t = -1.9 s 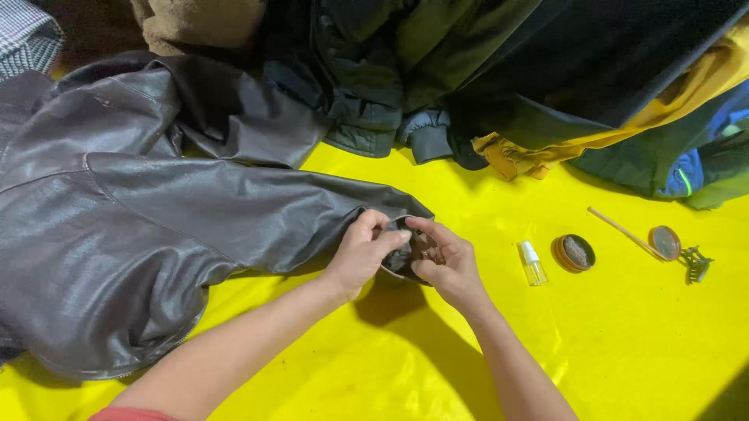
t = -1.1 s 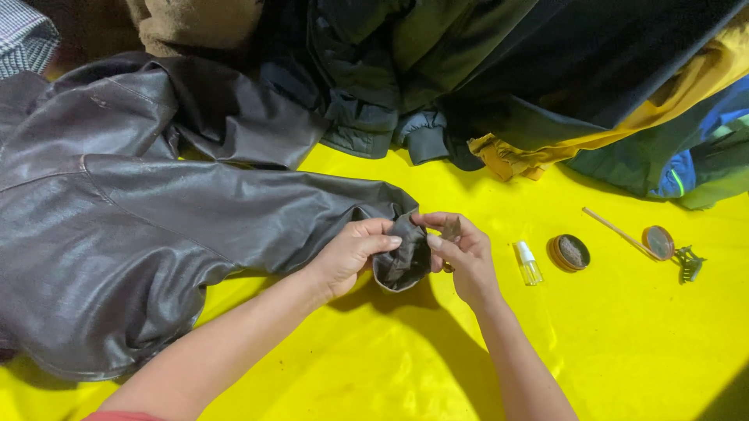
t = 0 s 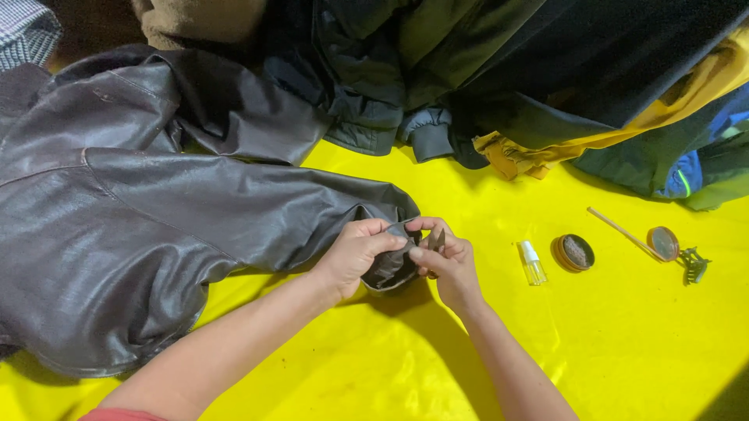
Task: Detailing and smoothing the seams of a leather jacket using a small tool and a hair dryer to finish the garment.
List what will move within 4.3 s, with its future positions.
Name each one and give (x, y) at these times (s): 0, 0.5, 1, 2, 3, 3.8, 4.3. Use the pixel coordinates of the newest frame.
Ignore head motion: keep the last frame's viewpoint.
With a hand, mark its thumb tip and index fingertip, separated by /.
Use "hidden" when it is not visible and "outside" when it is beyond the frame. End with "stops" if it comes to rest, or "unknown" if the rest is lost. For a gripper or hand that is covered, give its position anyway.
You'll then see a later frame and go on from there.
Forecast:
small metal thread snips: (434, 249) (432, 250) (440, 249) (460, 244) (452, 251) (460, 241) (477, 248)
left hand: (405, 242)/(404, 240) (406, 251)/(405, 243) (409, 245)/(404, 245) (405, 252)/(405, 243) (411, 272)/(406, 215) (409, 249)/(414, 245) (410, 255)/(412, 247)
right hand: (412, 249)/(408, 241) (409, 256)/(404, 239) (414, 255)/(412, 248) (429, 242)/(431, 230) (418, 254)/(423, 223) (426, 246)/(435, 215) (455, 259)/(446, 232)

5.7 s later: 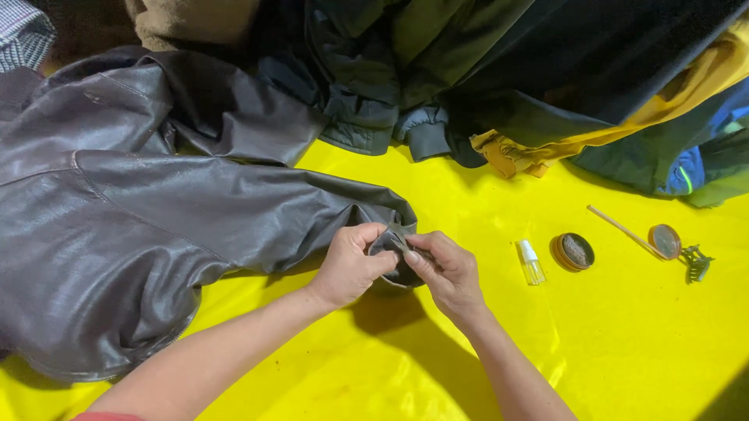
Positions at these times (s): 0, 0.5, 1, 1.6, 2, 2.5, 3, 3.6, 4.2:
small metal thread snips: (411, 250) (443, 242) (431, 252) (438, 252) (437, 249) (433, 244) (420, 258) (436, 259) (438, 248)
left hand: (395, 257)/(403, 248) (397, 262)/(405, 245) (395, 261)/(405, 246) (387, 258)/(410, 258) (412, 276)/(408, 257) (404, 270)/(405, 253) (397, 259)/(399, 243) (401, 257)/(400, 242) (382, 260)/(405, 244)
right hand: (414, 254)/(402, 241) (437, 233)/(419, 224) (409, 267)/(404, 242) (414, 269)/(412, 257) (412, 257)/(409, 252) (413, 256)/(410, 242) (410, 266)/(407, 245) (426, 249)/(419, 238) (414, 257)/(415, 251)

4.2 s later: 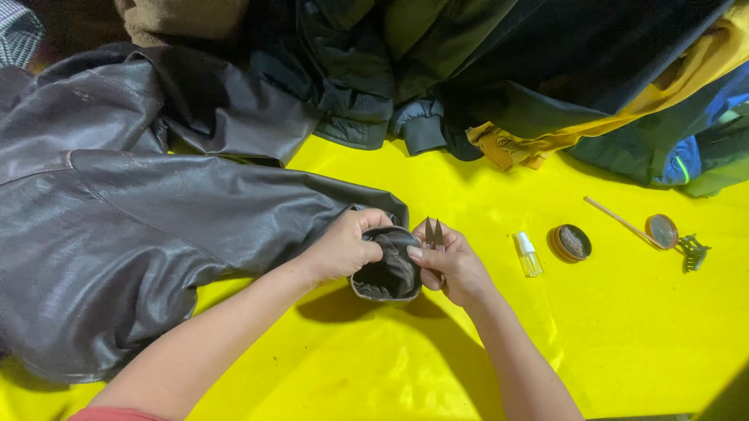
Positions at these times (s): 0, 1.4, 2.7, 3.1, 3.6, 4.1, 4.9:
small metal thread snips: (434, 242) (437, 244) (439, 243) (413, 249) (425, 245) (439, 239) (438, 241)
left hand: (378, 256)/(400, 239) (412, 259)/(400, 231) (399, 243)/(403, 231) (390, 248)/(395, 233) (392, 248)/(398, 233) (394, 257)/(401, 242) (400, 257)/(402, 242)
right hand: (410, 252)/(411, 246) (407, 264)/(414, 243) (430, 249)/(427, 226) (405, 256)/(399, 237) (416, 246)/(408, 232) (416, 250)/(416, 244) (413, 249)/(415, 245)

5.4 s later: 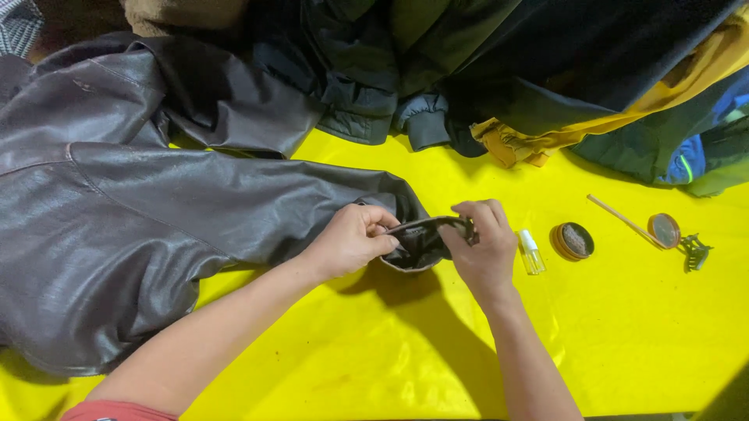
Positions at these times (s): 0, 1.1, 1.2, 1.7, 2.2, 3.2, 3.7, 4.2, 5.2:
small metal thread snips: (468, 232) (444, 241) (449, 241) (439, 242) (466, 230) (454, 244) (414, 276) (415, 262) (434, 238)
left hand: (399, 246)/(409, 233) (394, 231)/(394, 202) (391, 229)/(392, 197) (394, 245)/(398, 207) (407, 254)/(390, 227) (392, 231)/(382, 221) (386, 206)/(380, 204) (374, 197)/(374, 195) (388, 220)/(397, 192)
right hand: (446, 225)/(455, 210) (413, 247)/(417, 231) (418, 247)/(423, 229) (408, 247)/(409, 231) (431, 233)/(435, 229) (422, 246)/(425, 235) (414, 252)/(404, 252) (388, 264)/(379, 253) (407, 241)/(407, 244)

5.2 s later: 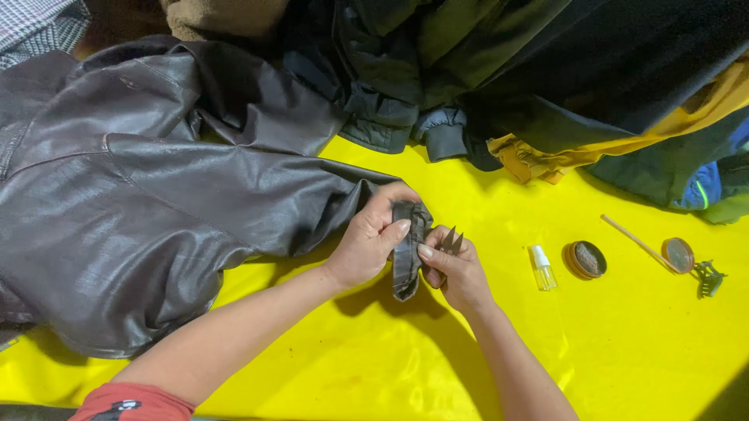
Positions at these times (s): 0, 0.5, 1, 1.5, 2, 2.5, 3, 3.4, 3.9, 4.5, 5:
small metal thread snips: (449, 247) (462, 253) (433, 256) (435, 253) (441, 245) (421, 248) (460, 239) (431, 258) (446, 250) (437, 255) (426, 255)
left hand: (408, 226)/(418, 199) (415, 266)/(431, 229) (414, 265)/(431, 216) (416, 267)/(431, 219) (412, 257)/(431, 185) (389, 253)/(386, 200) (380, 263)/(381, 228) (354, 237)/(363, 223) (388, 251)/(384, 250) (367, 280)/(391, 253) (374, 278)/(384, 261)
right hand: (423, 248)/(422, 252) (433, 271)/(436, 234) (423, 266)/(421, 243) (429, 259)/(426, 240) (412, 248)/(421, 234) (395, 253)/(402, 228) (436, 242)/(431, 231) (399, 277)/(408, 234) (420, 241)/(418, 241) (399, 270)/(404, 259) (400, 264)/(401, 263)

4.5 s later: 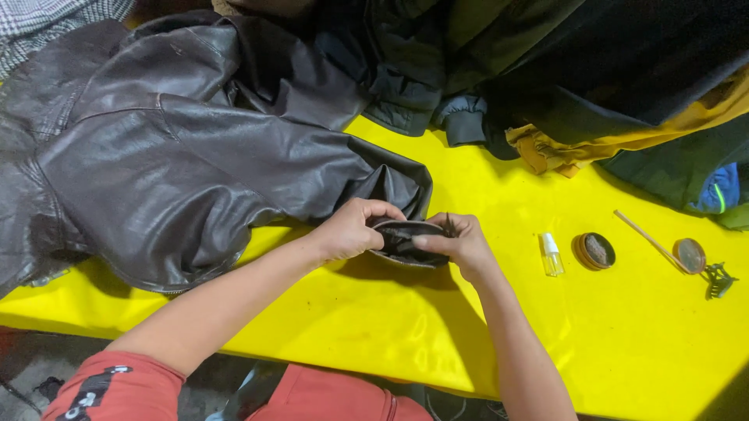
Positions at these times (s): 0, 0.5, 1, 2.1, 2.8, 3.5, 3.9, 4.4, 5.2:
small metal thread snips: (451, 229) (440, 230) (436, 235) (424, 242) (433, 245) (445, 226) (440, 246) (551, 224) (524, 211)
left hand: (385, 244)/(408, 221) (390, 247)/(400, 232) (400, 242)/(401, 237) (392, 245)/(399, 237) (397, 252)/(405, 244) (397, 254)/(408, 248) (401, 237)/(408, 231) (365, 208)/(373, 154) (360, 236)/(371, 183)
right hand: (413, 240)/(419, 232) (415, 237)/(415, 237) (417, 235)/(411, 249) (409, 250)/(408, 235) (404, 249)/(411, 237) (430, 222)/(422, 232) (418, 259)/(420, 245) (553, 214)/(543, 210) (516, 210)/(529, 192)

